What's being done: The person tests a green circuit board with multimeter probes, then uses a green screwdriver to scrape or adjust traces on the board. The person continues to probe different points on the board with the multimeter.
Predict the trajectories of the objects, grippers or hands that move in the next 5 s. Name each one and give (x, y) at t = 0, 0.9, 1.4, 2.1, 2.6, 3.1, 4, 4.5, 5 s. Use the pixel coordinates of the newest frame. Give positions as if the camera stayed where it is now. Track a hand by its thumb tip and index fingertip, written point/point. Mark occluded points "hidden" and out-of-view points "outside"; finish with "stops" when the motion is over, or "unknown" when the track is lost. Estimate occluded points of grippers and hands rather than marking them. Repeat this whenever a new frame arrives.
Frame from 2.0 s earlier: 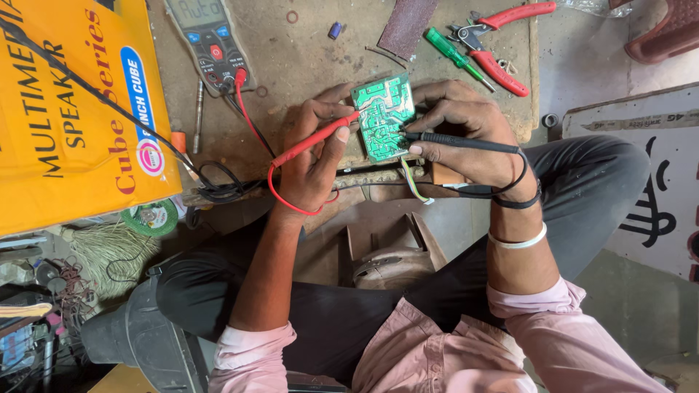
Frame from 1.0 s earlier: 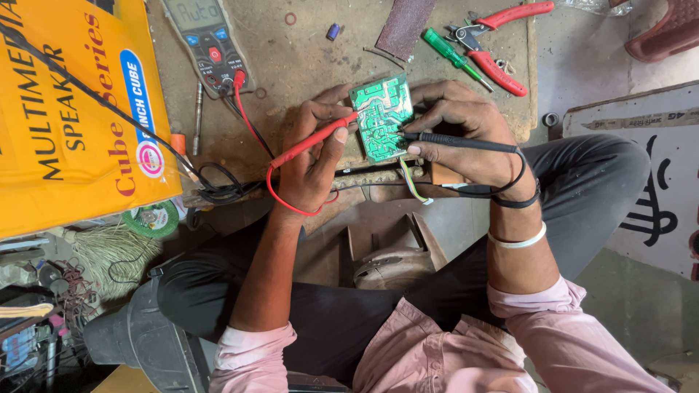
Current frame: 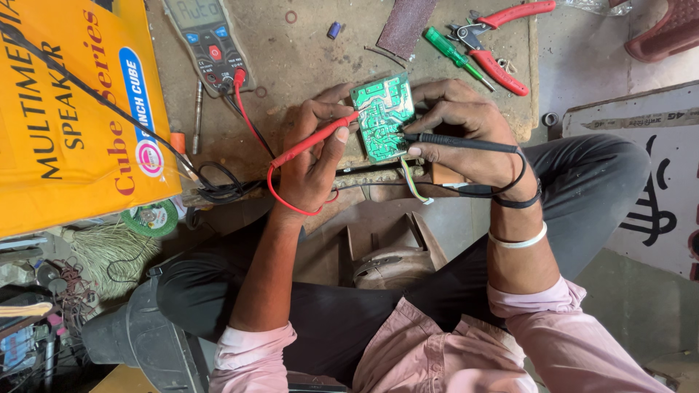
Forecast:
black multimeter probe: (460, 143) (458, 147) (457, 144) (457, 149) (460, 149) (461, 151) (471, 144) (469, 144) (477, 142)
right hand: (411, 157)/(411, 132) (414, 163)/(409, 138) (409, 163)/(406, 137) (413, 171)/(408, 146) (417, 168)/(410, 146) (414, 176)/(411, 152) (417, 161)/(422, 147) (414, 163)/(420, 145) (423, 159)/(427, 146)

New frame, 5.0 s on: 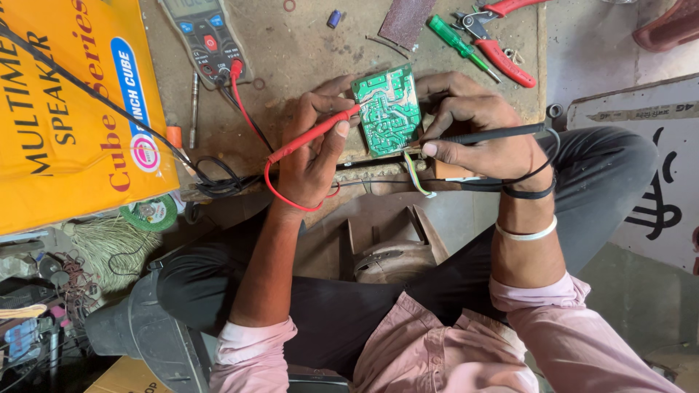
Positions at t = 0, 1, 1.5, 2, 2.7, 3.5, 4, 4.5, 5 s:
black multimeter probe: (482, 135) (487, 126) (491, 120) (490, 119) (492, 112) stops
right hand: (425, 152)/(430, 139) (430, 135)/(446, 132) (436, 120)/(454, 127) (435, 120)/(451, 128) (496, 100)/(431, 100) (508, 94)/(431, 110) (511, 95)/(427, 110) (506, 98)/(424, 111) (512, 97)/(422, 106)

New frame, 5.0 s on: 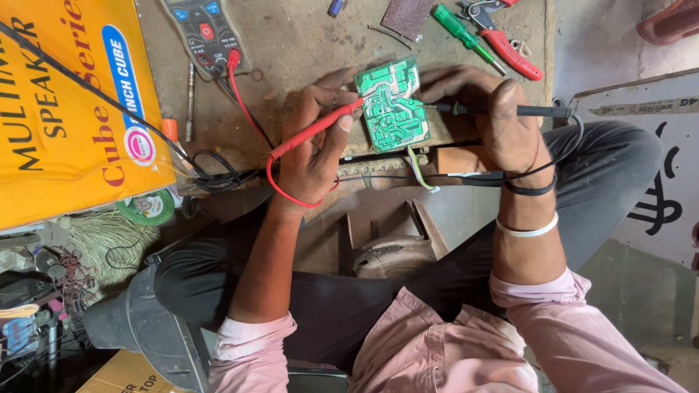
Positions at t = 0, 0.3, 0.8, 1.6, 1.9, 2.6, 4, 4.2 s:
black multimeter probe: (502, 109) (499, 109) (492, 110) (488, 113) stops
right hand: (520, 92)/(426, 101) (527, 89)/(438, 87) (507, 98)/(462, 102) (500, 101)/(456, 108) (496, 99)/(455, 110) (494, 102)/(453, 109) stops

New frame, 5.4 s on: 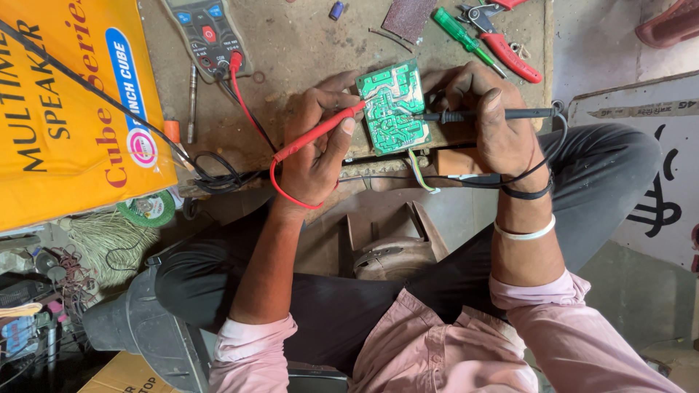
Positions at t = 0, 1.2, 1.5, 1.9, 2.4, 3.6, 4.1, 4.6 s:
black multimeter probe: (485, 115) (484, 114) (479, 116) (480, 111) (480, 109) (471, 124) stops
right hand: (494, 102)/(454, 109) (490, 103)/(453, 106) (465, 115)/(448, 107) (473, 110)/(452, 103) (476, 110)/(455, 98) (427, 126)/(446, 106) (430, 135)/(445, 110) (427, 135)/(446, 115)

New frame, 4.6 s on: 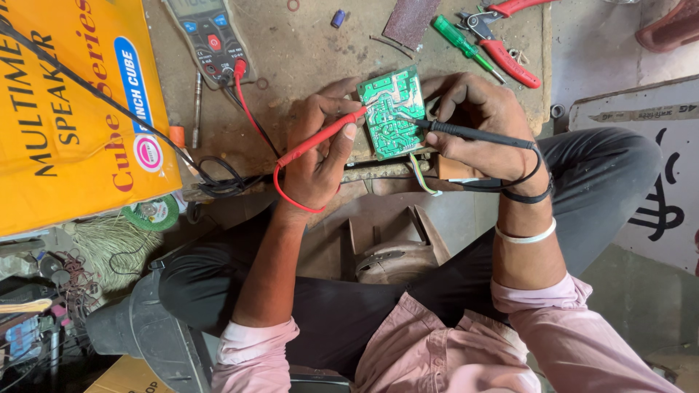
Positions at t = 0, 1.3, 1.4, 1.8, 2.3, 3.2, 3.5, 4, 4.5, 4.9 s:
red multimeter probe: (322, 136) (322, 136) (322, 136) (323, 136) (323, 136) (322, 136) (291, 171) (290, 175) (301, 150) (301, 138)
black multimeter probe: (471, 133) (472, 126) (472, 126) (471, 126) (472, 126) (471, 127) (434, 150) (427, 151) (454, 138) (458, 134)
green circuit board: (394, 114) (393, 113) (393, 114) (393, 114) (394, 114) (395, 114) (364, 145) (362, 151) (384, 130) (388, 121)
left hand: (351, 123)/(352, 113) (352, 123)/(353, 110) (351, 123)/(353, 110) (351, 123)/(353, 111) (352, 124)/(352, 112) (350, 128)/(352, 115) (315, 159)/(313, 144) (312, 164)/(311, 150) (331, 138)/(330, 123) (331, 130)/(332, 116)
right hand: (428, 140)/(446, 120) (433, 124)/(449, 106) (433, 124)/(449, 106) (433, 125)/(449, 107) (433, 126)/(447, 108) (433, 128)/(446, 112) (402, 154)/(404, 129) (396, 156)/(406, 139) (419, 139)/(432, 122) (424, 134)/(439, 117)

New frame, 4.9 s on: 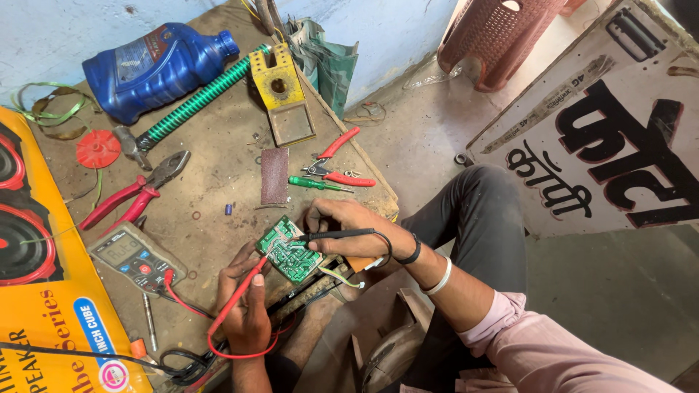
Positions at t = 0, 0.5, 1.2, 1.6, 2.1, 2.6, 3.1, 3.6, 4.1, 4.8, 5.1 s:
green circuit board: (289, 250) (290, 247) (283, 249) (278, 248) stops
right hand: (310, 249)/(317, 231) (311, 246)/(320, 229) (307, 249)/(316, 233) (304, 254)/(310, 240) (302, 247)/(308, 234) (301, 251)/(307, 238) (305, 264)/(308, 248) (307, 258)/(312, 247) (305, 256)/(310, 244) (309, 264)/(314, 246) (310, 264)/(314, 247)

